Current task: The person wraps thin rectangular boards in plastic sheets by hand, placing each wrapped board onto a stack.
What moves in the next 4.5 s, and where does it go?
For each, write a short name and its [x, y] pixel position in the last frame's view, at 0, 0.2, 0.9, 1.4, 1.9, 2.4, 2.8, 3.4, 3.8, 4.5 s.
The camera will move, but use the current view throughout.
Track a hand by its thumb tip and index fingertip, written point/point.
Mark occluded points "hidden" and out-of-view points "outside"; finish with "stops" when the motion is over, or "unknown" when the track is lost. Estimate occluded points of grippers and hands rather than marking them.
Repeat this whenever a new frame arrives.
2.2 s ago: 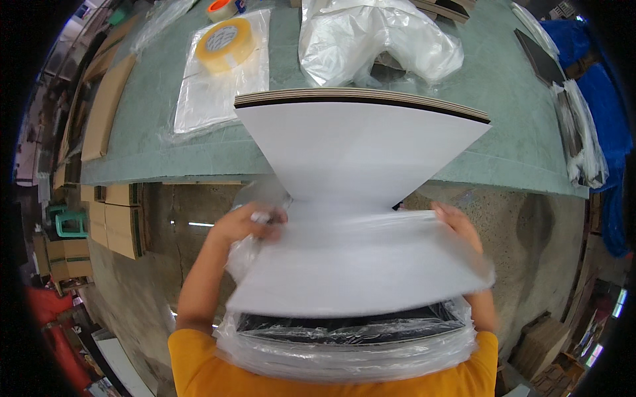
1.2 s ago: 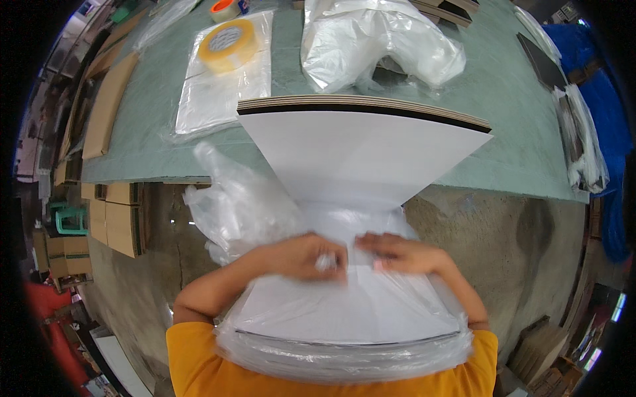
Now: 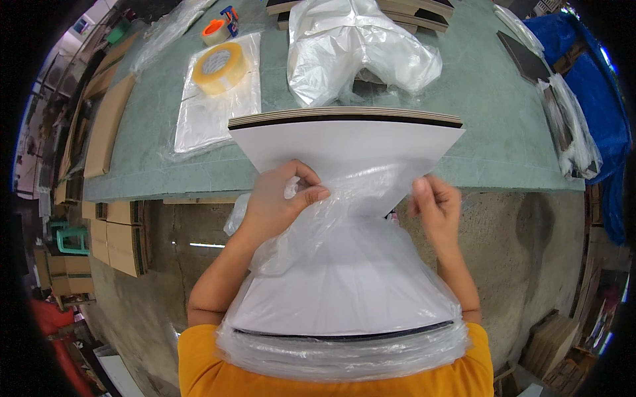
thin black-and-white board: [344, 159] [344, 159] [344, 159] [344, 159] [344, 159] [344, 159] [344, 159] [349, 237] [341, 270] [344, 283]
bunch of clear plastic bags: [278, 228] [272, 227] [258, 220] [222, 229] [232, 199] [219, 195] [224, 219] [217, 225] [255, 236] [269, 207]
clear plastic bag: [353, 198] [364, 199] [369, 200] [390, 239] [367, 241] [346, 224] [313, 168] [349, 237] [341, 270] [344, 283]
left hand: [327, 195]/[317, 191] [341, 210]/[331, 204] [372, 221]/[360, 214] [347, 281]/[357, 265] [331, 229]/[330, 233] [271, 235]/[270, 229] [192, 141]/[184, 107] [247, 229]/[260, 211] [281, 217]/[279, 208] [366, 200]/[355, 184]
right hand: [398, 193]/[404, 181] [376, 191]/[373, 179] [368, 186]/[370, 204] [403, 228]/[400, 206] [391, 276]/[361, 257] [413, 251]/[416, 237] [461, 162]/[467, 131] [423, 218]/[414, 203] [396, 210]/[393, 207] [350, 265]/[344, 247]

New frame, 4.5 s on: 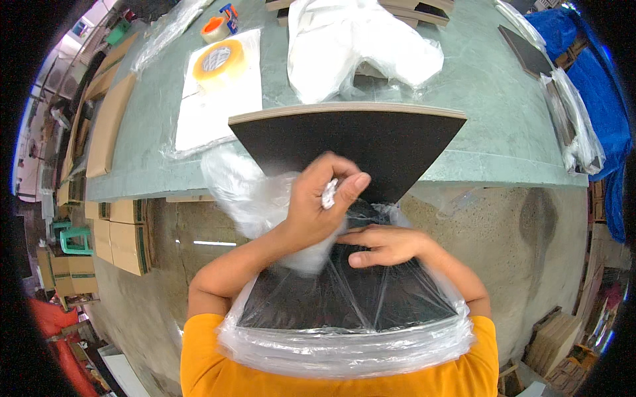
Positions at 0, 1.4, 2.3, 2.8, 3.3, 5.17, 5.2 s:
bunch of clear plastic bags: [268, 203] [319, 226] [296, 241] [296, 240] [293, 233] [281, 199] [282, 205]
clear plastic bag: hidden [377, 202] [390, 214] [377, 210] [380, 201] [350, 214] [350, 223]
left hand: [366, 195]/[356, 179] [350, 209]/[354, 163] [362, 229]/[351, 220] [352, 218]/[335, 218] [326, 197]/[314, 175] [347, 175]/[343, 185] [344, 166]/[340, 179]
right hand: [352, 262]/[346, 243] [404, 207]/[399, 192] [480, 161]/[462, 166] [394, 212]/[393, 198] [402, 191]/[403, 189] [368, 262]/[345, 241] [362, 280]/[336, 259]

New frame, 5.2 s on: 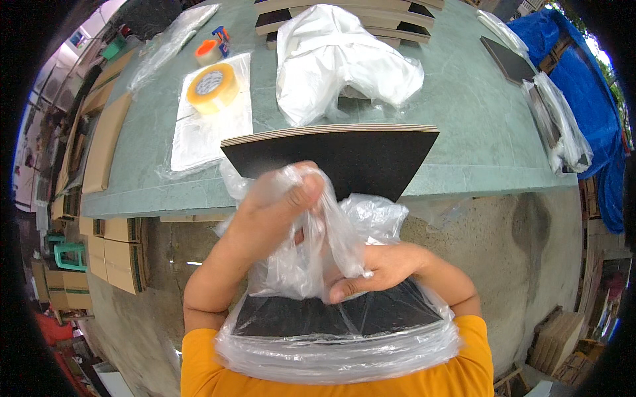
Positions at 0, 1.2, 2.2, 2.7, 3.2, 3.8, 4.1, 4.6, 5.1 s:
thin black-and-white board: [336, 164] [336, 164] [336, 243] [339, 285] [339, 281] [334, 295] [328, 295] stops
bunch of clear plastic bags: [268, 223] [206, 230] [222, 220] [207, 223] [237, 235] [237, 220] [254, 216] [244, 224] [240, 220]
clear plastic bag: [333, 238] [337, 206] [334, 243] [336, 284] [337, 280] [333, 295] [328, 295] stops
clear plastic bag: hidden hidden hidden hidden hidden hidden hidden [323, 234] [344, 226]
left hand: [322, 187]/[321, 198] [257, 269]/[254, 256] [263, 239]/[269, 234] [279, 245]/[278, 238] [285, 229]/[277, 215] [307, 238]/[303, 233] [308, 173]/[311, 184] [321, 200]/[315, 203] [341, 241]/[331, 236]
right hand: [349, 292]/[323, 272] [449, 153]/[449, 138] [394, 229]/[391, 228] [401, 222]/[396, 223] [387, 223]/[383, 221] [351, 256]/[345, 245] [326, 250]/[320, 243] [325, 249]/[329, 242] [346, 213]/[348, 233]

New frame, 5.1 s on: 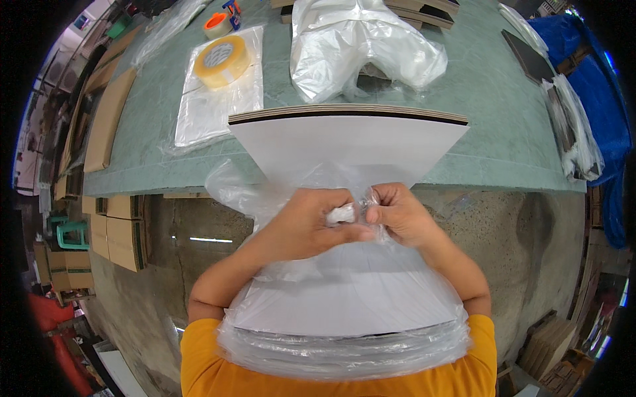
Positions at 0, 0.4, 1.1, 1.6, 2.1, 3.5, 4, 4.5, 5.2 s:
thin black-and-white board: [348, 157] [348, 157] [348, 157] [348, 157] [348, 157] [342, 266] [341, 282] [352, 289] [352, 289]
bunch of clear plastic bags: [250, 198] [249, 192] [233, 201] [250, 254] [226, 198] [235, 221] [245, 225] [306, 235] [308, 209]
clear plastic bag: [363, 210] [360, 211] [384, 190] [339, 241] [357, 214] [342, 265] [341, 282] [352, 289] [352, 289]
clear plastic bag: hidden hidden hidden hidden hidden hidden hidden [374, 218] [366, 186]
left hand: [359, 226]/[348, 221] [343, 215]/[337, 211] [347, 225]/[346, 220] [294, 246]/[290, 238] [275, 225]/[281, 218] [286, 208]/[286, 209] [335, 255]/[332, 252] [343, 195]/[343, 179] [336, 217]/[346, 193]
right hand: [367, 197]/[366, 218] [384, 187]/[390, 215] [448, 147]/[420, 157] [404, 271]/[387, 255] [426, 235]/[423, 226] [395, 211]/[394, 212] [365, 258]/[356, 237] [369, 230]/[363, 212] [373, 165]/[360, 170]

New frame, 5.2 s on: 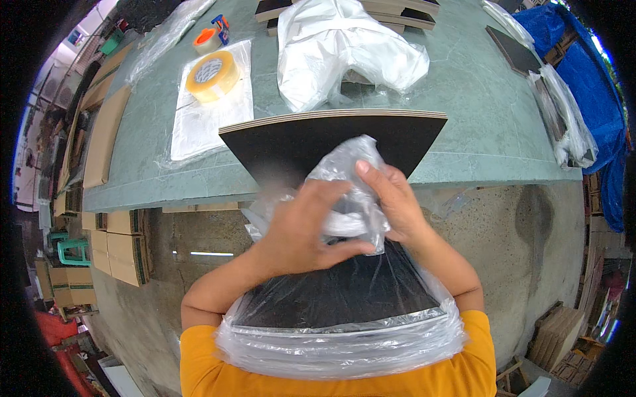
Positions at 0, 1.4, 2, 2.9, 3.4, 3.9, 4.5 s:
bunch of clear plastic bags: [298, 213] [309, 217] [210, 205] [254, 204] [228, 195] [220, 189] [252, 197]
clear plastic bag: [353, 189] [360, 183] [331, 203] [355, 202] [405, 211] [394, 237] [374, 226]
left hand: [325, 220]/[333, 196] [335, 198]/[336, 163] [236, 192]/[231, 181] [351, 224]/[344, 215] [364, 269]/[365, 243] [316, 205]/[320, 200] [294, 278]/[300, 271]
right hand: [358, 168]/[347, 174] [377, 203]/[377, 200] [386, 216]/[379, 218] [385, 177]/[372, 201] [421, 221]/[414, 192] [424, 269]/[399, 282] [428, 200]/[423, 191]

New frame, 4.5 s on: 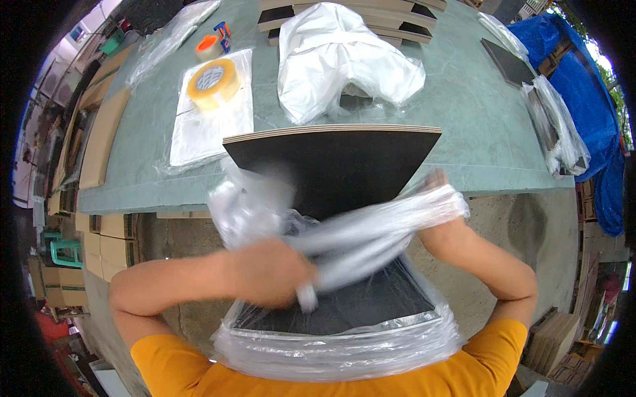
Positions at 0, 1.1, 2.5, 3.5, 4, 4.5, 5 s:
thin black-and-white board: [334, 171] [326, 203] [336, 248] [337, 285] stops
bunch of clear plastic bags: [250, 206] [210, 236] [214, 221] [234, 216] [316, 229] [299, 215] [257, 214]
clear plastic bag: [368, 233] [309, 206] [332, 248] [337, 285] stops
left hand: [291, 284]/[296, 278] [214, 211]/[218, 182] [265, 229]/[271, 225] [343, 219]/[335, 213] [334, 212]/[321, 197] [300, 182]/[289, 186] [269, 203]/[261, 185]
right hand: [419, 208]/[415, 199] [460, 199]/[455, 188] [394, 224]/[391, 223] [342, 242]/[347, 232] [353, 234]/[339, 204] [368, 257]/[355, 217] [374, 208]/[380, 212]

